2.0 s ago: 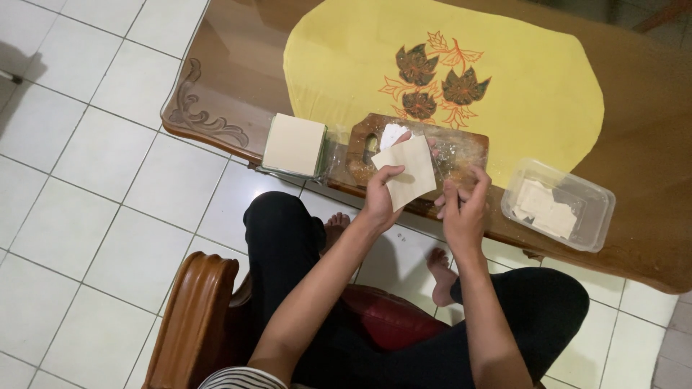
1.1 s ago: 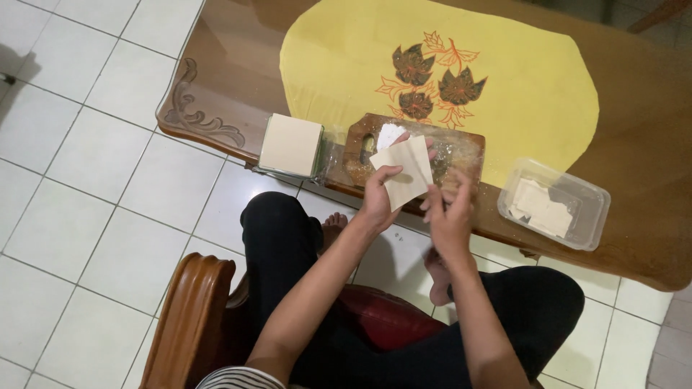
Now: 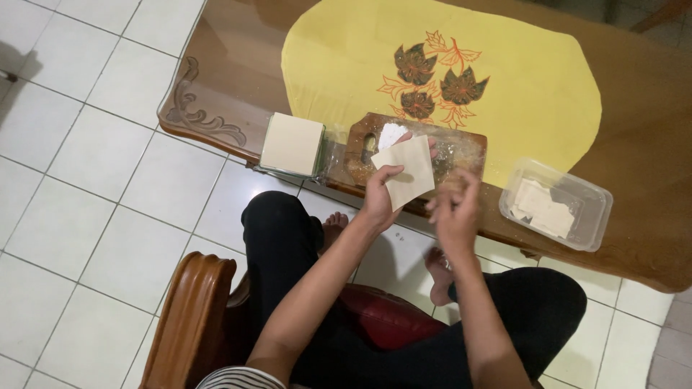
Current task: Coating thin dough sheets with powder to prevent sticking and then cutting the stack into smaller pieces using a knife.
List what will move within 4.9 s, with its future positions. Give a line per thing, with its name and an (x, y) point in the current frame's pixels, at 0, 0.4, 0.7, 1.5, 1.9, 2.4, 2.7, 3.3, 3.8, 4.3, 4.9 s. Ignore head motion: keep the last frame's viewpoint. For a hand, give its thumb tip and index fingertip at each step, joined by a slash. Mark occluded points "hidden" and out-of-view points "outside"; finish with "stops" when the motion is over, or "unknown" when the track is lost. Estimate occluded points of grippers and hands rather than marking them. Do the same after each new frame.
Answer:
thin square dough sheets: (407, 171) (407, 170) (404, 170) (409, 168) (408, 169) (404, 166) (405, 167) (407, 169) (407, 172) (412, 172) (429, 156)
left hand: (403, 172)/(411, 132) (404, 171)/(411, 131) (400, 170)/(408, 133) (406, 165)/(419, 154) (407, 157)/(420, 142) (402, 159)/(421, 145) (403, 160)/(418, 144) (400, 174)/(410, 163) (406, 168)/(416, 151) (405, 156)/(420, 144) (432, 143)/(439, 127)
right hand: (448, 184)/(458, 168) (455, 179)/(467, 167) (437, 181)/(448, 167) (428, 187)/(436, 173) (443, 182)/(454, 167) (419, 189)/(435, 169) (422, 186)/(446, 164) (427, 182)/(465, 156) (440, 179)/(480, 154) (453, 180)/(489, 155) (462, 174)/(494, 151)

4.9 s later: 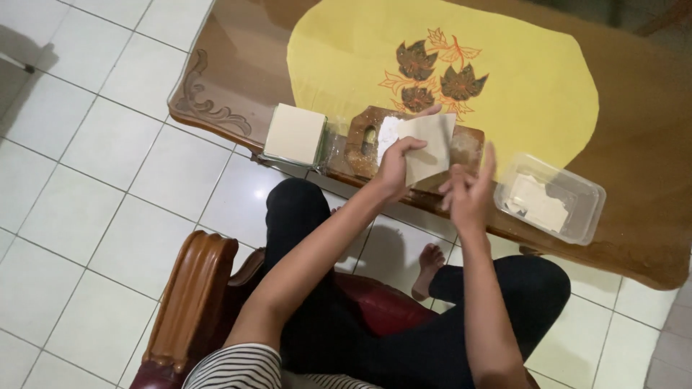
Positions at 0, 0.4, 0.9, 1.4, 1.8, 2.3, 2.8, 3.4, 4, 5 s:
thin square dough sheets: (426, 147) (419, 156) (417, 151) (417, 149) (419, 150) (416, 149) (440, 153) (424, 139) (421, 142) (421, 144)
dark-handled knife: hidden hidden hidden hidden hidden hidden (502, 150) (422, 166) hidden hidden
left hand: (429, 134)/(437, 120) (418, 141)/(433, 127) (413, 139)/(429, 116) (411, 135)/(425, 118) (415, 135)/(433, 117) (410, 138)/(425, 121) (417, 156)/(438, 135) (417, 119)/(435, 124) (404, 124)/(433, 125) (409, 117)/(438, 122)
right hand: (458, 165)/(490, 144) (464, 164)/(502, 139) (443, 164)/(488, 142) (445, 169)/(481, 145) (428, 171)/(459, 146) (453, 161)/(483, 145) (465, 161)/(510, 146) (432, 176)/(463, 153) (433, 168)/(465, 144) (445, 167)/(471, 147)

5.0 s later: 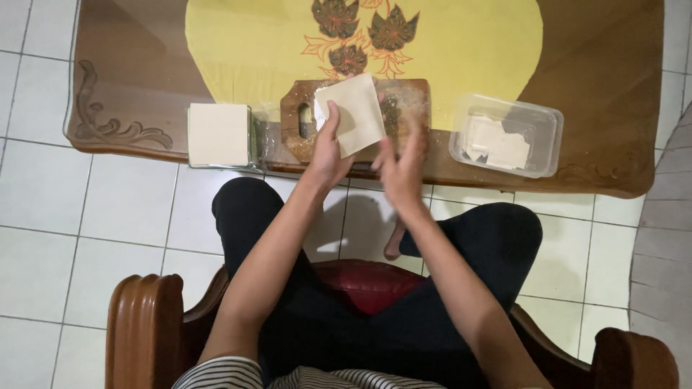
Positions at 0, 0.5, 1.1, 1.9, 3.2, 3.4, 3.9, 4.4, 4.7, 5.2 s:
thin square dough sheets: (354, 115) (361, 113) (384, 142) (350, 108) (359, 113) (361, 114) (360, 116) (355, 116) (356, 116) (361, 120)
dark-handled knife: hidden (403, 108) (437, 101) (361, 138) hidden hidden hidden hidden (377, 123) hidden
left hand: (331, 89)/(368, 84) (348, 99)/(360, 90) (376, 148)/(386, 131) (355, 124)/(369, 91) (367, 130)/(371, 110) (365, 132)/(371, 114) (367, 131)/(373, 115) (362, 119)/(367, 96) (358, 126)/(365, 105) (358, 134)/(368, 115)
right hand: (387, 133)/(410, 105) (381, 125)/(419, 94) (410, 130)/(466, 84) (373, 146)/(398, 104) (388, 129)/(420, 103) (384, 133)/(411, 104) (399, 118)/(430, 92) (395, 132)/(421, 103) (383, 125)/(417, 93) (383, 129)/(405, 94)

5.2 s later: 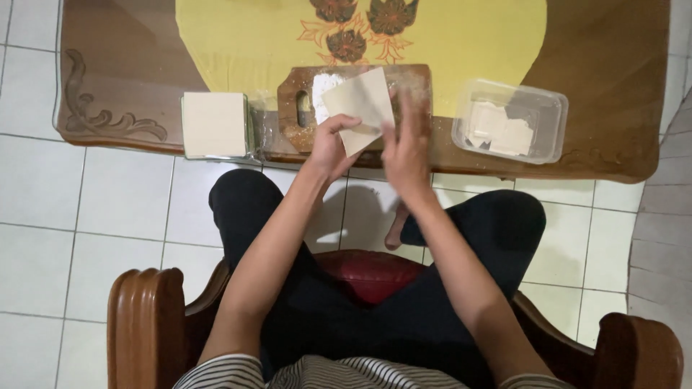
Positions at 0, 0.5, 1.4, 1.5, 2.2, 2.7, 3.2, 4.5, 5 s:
thin square dough sheets: (360, 108) (368, 115) (384, 118) (374, 120) (367, 115) (371, 117) (370, 116) (364, 118) (362, 119)
dark-handled knife: hidden hidden (409, 149) (382, 149) (388, 105) (373, 126) (371, 129) hidden hidden
left hand: (357, 122)/(368, 102) (363, 132)/(369, 107) (363, 104)/(384, 100) (349, 98)/(371, 90) (363, 117)/(379, 96) (370, 125)/(380, 98) (370, 125)/(384, 101) (359, 118)/(369, 82) (358, 121)/(360, 73)
right hand: (384, 116)/(406, 79) (415, 109)/(434, 83) (382, 136)/(406, 108) (368, 149)/(387, 114) (400, 116)/(432, 84) (385, 129)/(419, 86) (382, 131)/(411, 94) (387, 121)/(418, 85) (393, 116)/(413, 91)

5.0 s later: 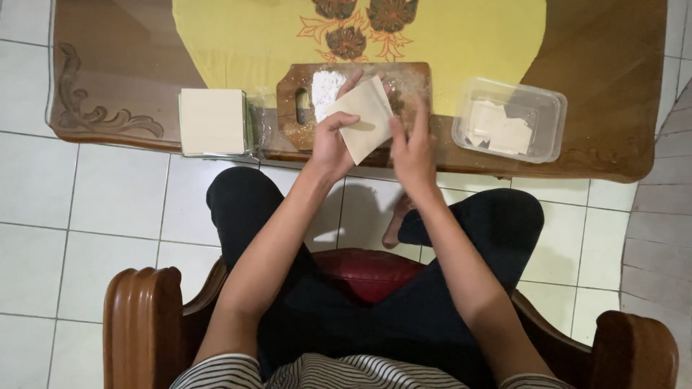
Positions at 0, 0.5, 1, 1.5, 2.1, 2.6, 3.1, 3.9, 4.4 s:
thin square dough sheets: (362, 118) (379, 114) (372, 118) (362, 105) (364, 103) (367, 106) (369, 104) (365, 101) (362, 100)
dark-handled knife: hidden (445, 96) hidden hidden hidden (380, 108) (382, 108) stops
left hand: (359, 120)/(361, 72) (347, 110)/(368, 76) (374, 115)/(371, 105) (370, 114)/(371, 88) (362, 114)/(368, 93) (369, 118)/(375, 93) stops
right hand: (394, 115)/(414, 90) (413, 113)/(450, 89) (421, 110)/(463, 84) (405, 116)/(431, 86) (377, 131)/(396, 99) (393, 122)/(413, 93) (399, 123)/(422, 94) (399, 118)/(426, 89) (398, 116)/(428, 84)

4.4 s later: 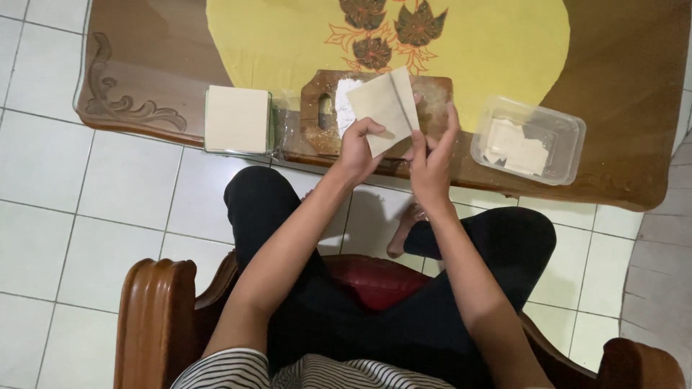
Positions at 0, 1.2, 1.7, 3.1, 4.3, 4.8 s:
dark-handled knife: (405, 115) (397, 117) (405, 116) (430, 121) hidden hidden
left hand: (385, 129)/(397, 103) (381, 130)/(384, 104) (384, 134)/(387, 105) (375, 108)/(387, 88) (372, 106)/(396, 95) (376, 106)/(402, 95)

